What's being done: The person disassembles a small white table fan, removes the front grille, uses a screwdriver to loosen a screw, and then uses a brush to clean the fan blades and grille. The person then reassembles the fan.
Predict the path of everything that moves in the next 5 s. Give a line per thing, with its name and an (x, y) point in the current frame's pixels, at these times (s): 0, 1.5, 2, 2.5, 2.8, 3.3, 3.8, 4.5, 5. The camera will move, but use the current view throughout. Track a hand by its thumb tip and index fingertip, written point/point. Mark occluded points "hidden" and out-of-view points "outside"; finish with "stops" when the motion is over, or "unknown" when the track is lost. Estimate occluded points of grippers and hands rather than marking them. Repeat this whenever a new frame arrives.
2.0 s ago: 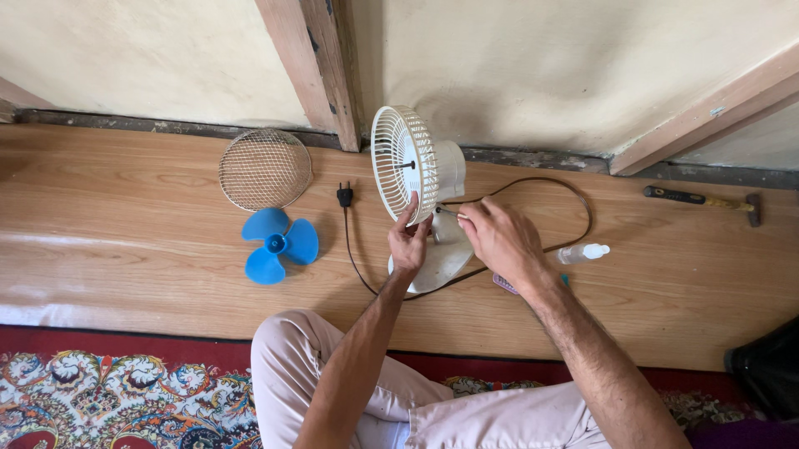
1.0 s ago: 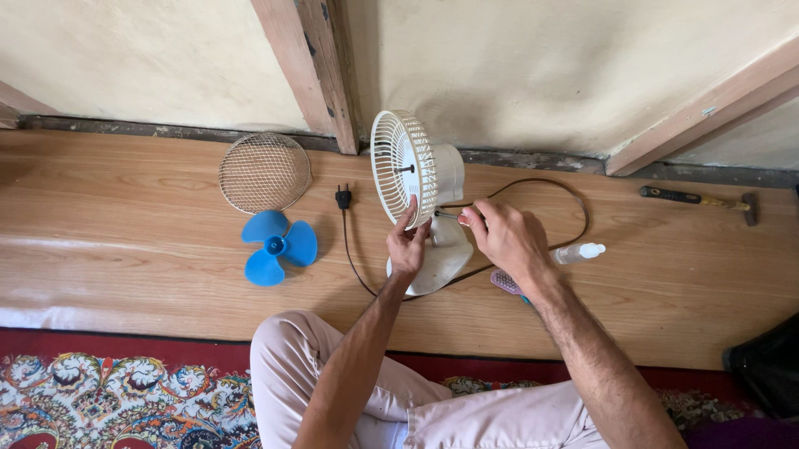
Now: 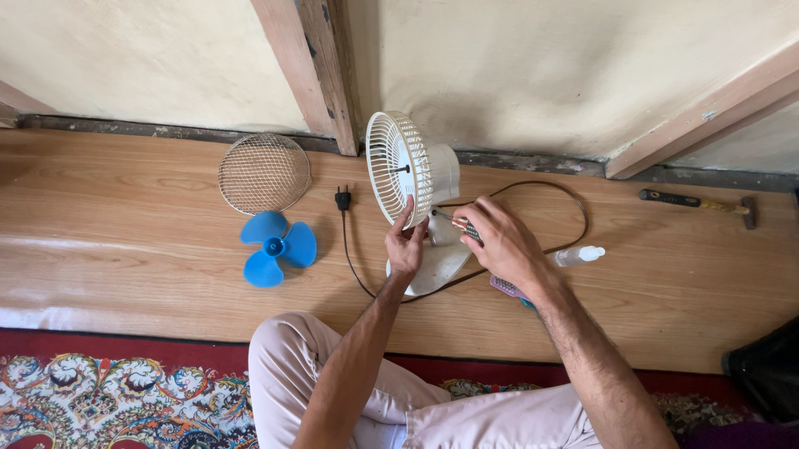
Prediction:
right hand: (460, 241)/(459, 217) (456, 220)/(469, 201) (459, 235)/(455, 204) (449, 234)/(467, 208) (459, 219)/(471, 191) (465, 239)/(472, 214) (482, 241)/(463, 223) (468, 237)/(470, 216) (455, 249)/(455, 214)

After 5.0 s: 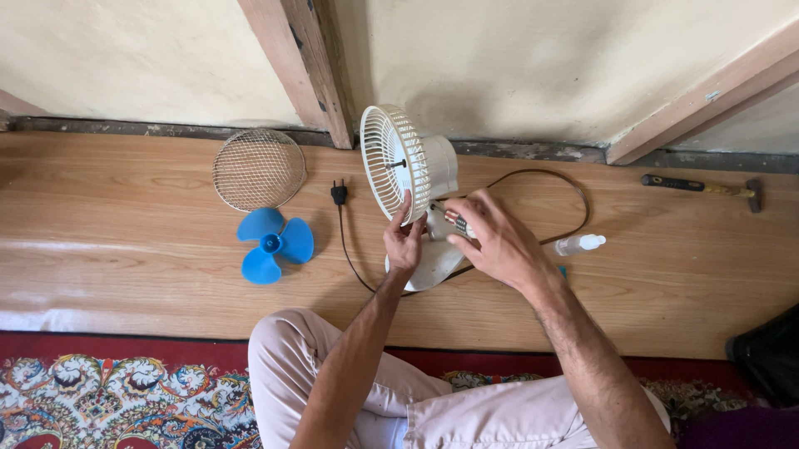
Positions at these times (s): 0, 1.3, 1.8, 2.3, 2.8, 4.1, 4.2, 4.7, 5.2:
right hand: (451, 242)/(451, 206) (461, 223)/(469, 198) (484, 236)/(456, 219) (464, 223)/(493, 188) (467, 244)/(458, 220) (469, 231)/(487, 203) (466, 221)/(480, 204) (471, 245)/(456, 226) (466, 237)/(463, 220)

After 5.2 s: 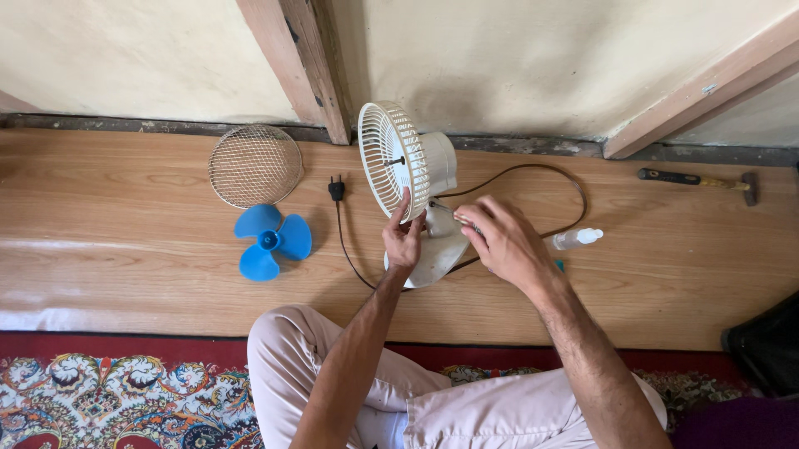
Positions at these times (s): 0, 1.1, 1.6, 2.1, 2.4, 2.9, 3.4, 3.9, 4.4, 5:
right hand: (464, 231)/(461, 214) (472, 241)/(460, 216) (472, 231)/(473, 205) (458, 238)/(474, 206) (468, 233)/(469, 214) (485, 248)/(478, 219) (471, 226)/(490, 206) (452, 239)/(471, 207) (470, 244)/(471, 215) (475, 234)/(484, 213)

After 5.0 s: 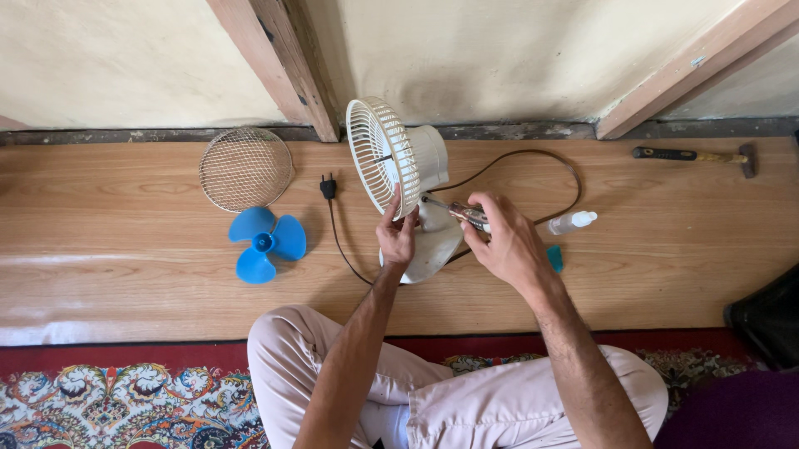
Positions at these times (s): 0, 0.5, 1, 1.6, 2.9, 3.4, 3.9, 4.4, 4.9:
screwdriver with stars-and-stripes handle: (459, 211) (463, 208) (461, 211) (459, 211) (458, 218) (456, 217) (457, 215) (457, 216) (509, 202)
right hand: (466, 223)/(474, 202) (464, 228)/(466, 214) (457, 229)/(466, 206) (471, 232)/(463, 211) (468, 234)/(464, 214) (461, 226)/(465, 207) (457, 229)/(475, 199) (476, 237)/(462, 216) (522, 220)/(530, 200)

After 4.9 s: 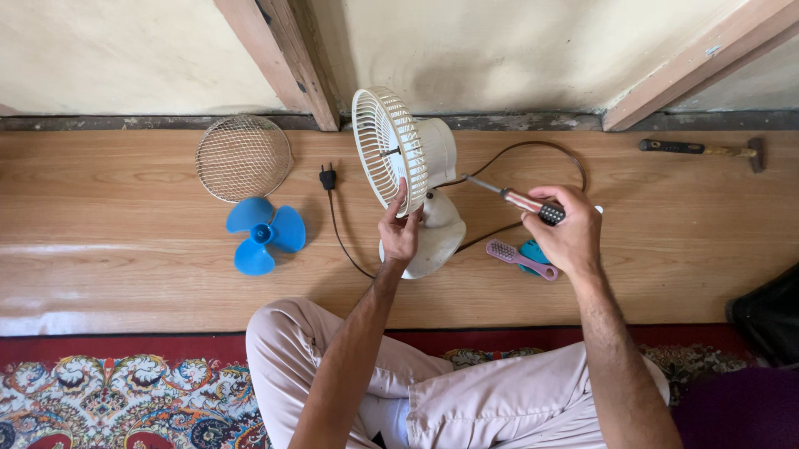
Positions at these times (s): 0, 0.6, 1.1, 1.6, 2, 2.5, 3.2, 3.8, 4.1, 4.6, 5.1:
small white table fan: (413, 171) (418, 170) (422, 170) (422, 170) (424, 169) (423, 171) (425, 174) stops
screwdriver with stars-and-stripes handle: (517, 198) (488, 183) stops
left hand: (417, 207)/(402, 180) (417, 211)/(406, 180) (420, 210)/(408, 179) (421, 210)/(408, 179) (425, 209)/(410, 179) (427, 211)/(410, 181) (429, 217)/(413, 185) stops
right hand: (527, 215)/(536, 195) (484, 197)/(492, 194) (472, 205)/(485, 192) (458, 197)/(467, 197) (436, 202)/(444, 199) (437, 204)/(443, 196) (438, 210)/(446, 199) stops

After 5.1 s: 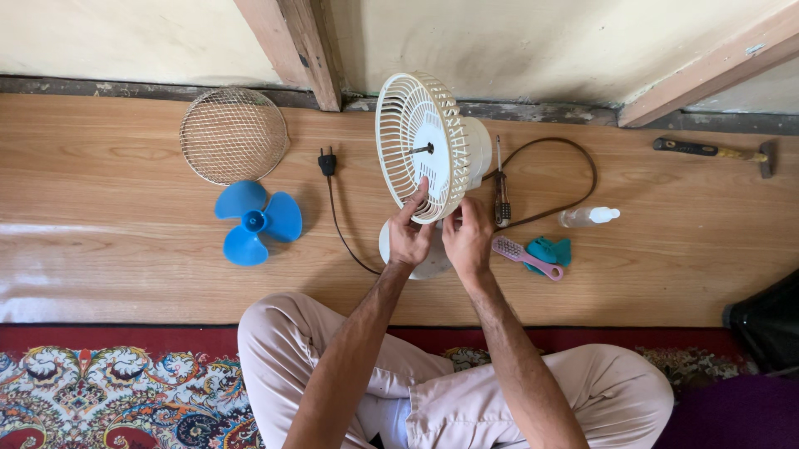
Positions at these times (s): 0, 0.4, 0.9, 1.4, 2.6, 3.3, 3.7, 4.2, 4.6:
right hand: (447, 207)/(454, 198) (451, 208)/(454, 202) (444, 213)/(457, 203) (450, 211)/(455, 206) (442, 218)/(455, 206) (442, 220)/(453, 207) (450, 216)/(454, 210) stops

